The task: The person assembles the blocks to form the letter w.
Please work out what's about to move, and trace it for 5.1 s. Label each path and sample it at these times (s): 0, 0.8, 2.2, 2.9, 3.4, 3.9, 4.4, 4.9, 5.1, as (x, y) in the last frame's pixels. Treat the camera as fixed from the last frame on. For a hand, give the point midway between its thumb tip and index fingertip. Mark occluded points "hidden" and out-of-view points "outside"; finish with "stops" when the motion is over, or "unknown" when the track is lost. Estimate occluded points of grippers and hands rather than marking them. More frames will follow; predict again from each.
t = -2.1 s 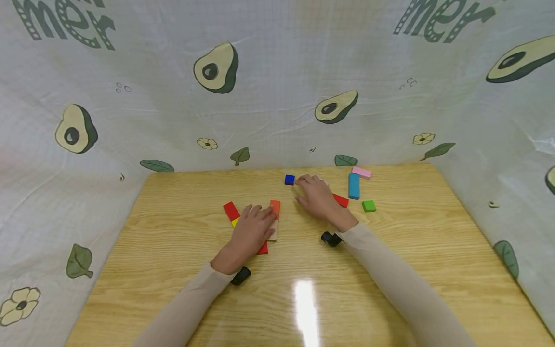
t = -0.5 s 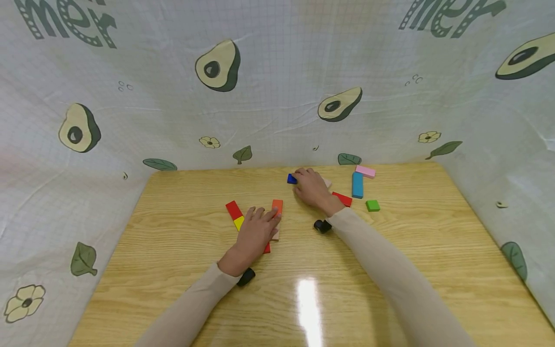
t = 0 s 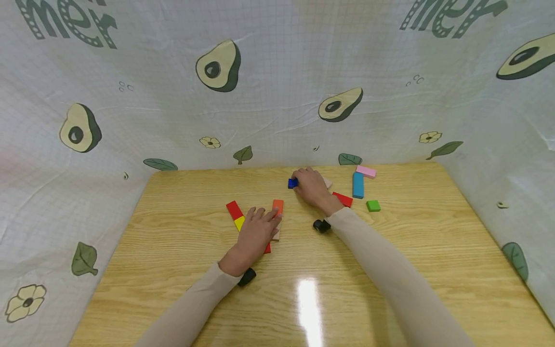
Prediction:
dark blue square block: (293, 183) (289, 192) (288, 197) stops
right hand: (295, 184) (291, 193) (290, 197) (317, 194) (340, 198) (344, 205) (342, 206) (337, 207) (337, 209)

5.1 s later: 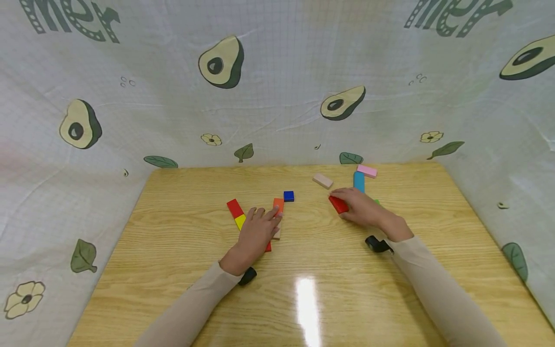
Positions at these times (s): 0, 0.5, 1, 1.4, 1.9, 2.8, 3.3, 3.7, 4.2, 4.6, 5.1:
red rectangular block: (338, 203) (325, 208) (310, 210) (304, 210) (303, 209) stops
right hand: (338, 205) (326, 209) (309, 211) (303, 212) (301, 212) (301, 210) (305, 208) (321, 196) (333, 187) stops

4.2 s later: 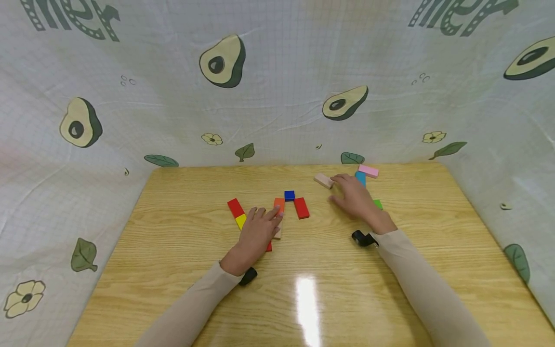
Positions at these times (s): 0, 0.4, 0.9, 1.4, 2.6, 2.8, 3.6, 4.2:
plain wooden rectangular block: (323, 180) (323, 180) (323, 181) (324, 180) (322, 198) (323, 205) (316, 233) (312, 234)
right hand: (334, 188) (335, 186) (331, 187) (330, 180) (324, 199) (325, 207) (318, 236) (314, 239)

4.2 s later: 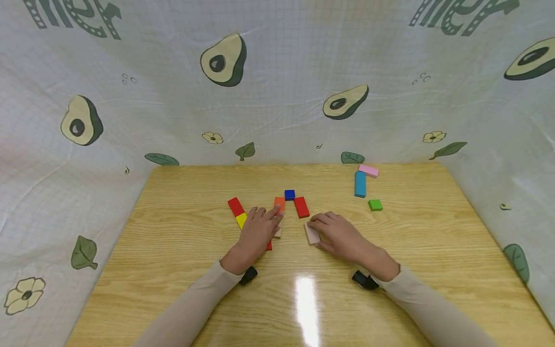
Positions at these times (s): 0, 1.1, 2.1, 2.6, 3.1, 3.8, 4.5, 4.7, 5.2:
green square block: (375, 204) (375, 204) (375, 204) (375, 204) (375, 204) (377, 205) (375, 205) (372, 208) (356, 215)
left hand: (283, 225) (283, 224) (283, 224) (283, 224) (284, 223) (311, 225) stops
right hand: (314, 238) (310, 234) (310, 233) (325, 228) (355, 216) (380, 208) (380, 209) (377, 210) (360, 218)

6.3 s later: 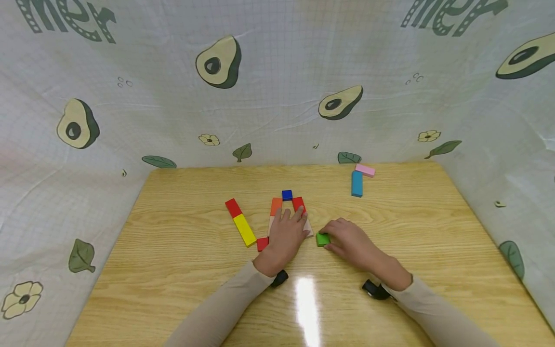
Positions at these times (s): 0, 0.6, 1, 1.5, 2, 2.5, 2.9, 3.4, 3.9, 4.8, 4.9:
light blue long block: (357, 184) (357, 184) (357, 184) (357, 184) (357, 184) (357, 184) (357, 184) (356, 184) (357, 184) (350, 195) (348, 198)
right hand: (326, 243) (323, 243) (323, 240) (354, 204) (366, 190) (367, 187) (363, 187) (361, 188) (359, 188) (352, 196) (350, 198)

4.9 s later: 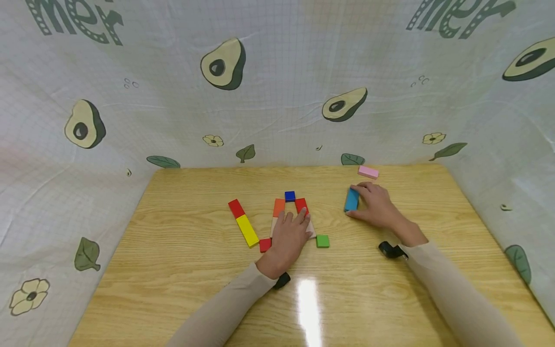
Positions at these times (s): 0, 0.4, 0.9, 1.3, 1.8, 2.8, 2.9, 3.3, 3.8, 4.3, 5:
light blue long block: (351, 200) (342, 209) (337, 215) (336, 219) stops
right hand: (353, 199) (343, 210) (338, 217) (337, 221) (337, 223) (334, 225) (334, 225) (341, 218) (364, 190) (373, 179) (370, 180)

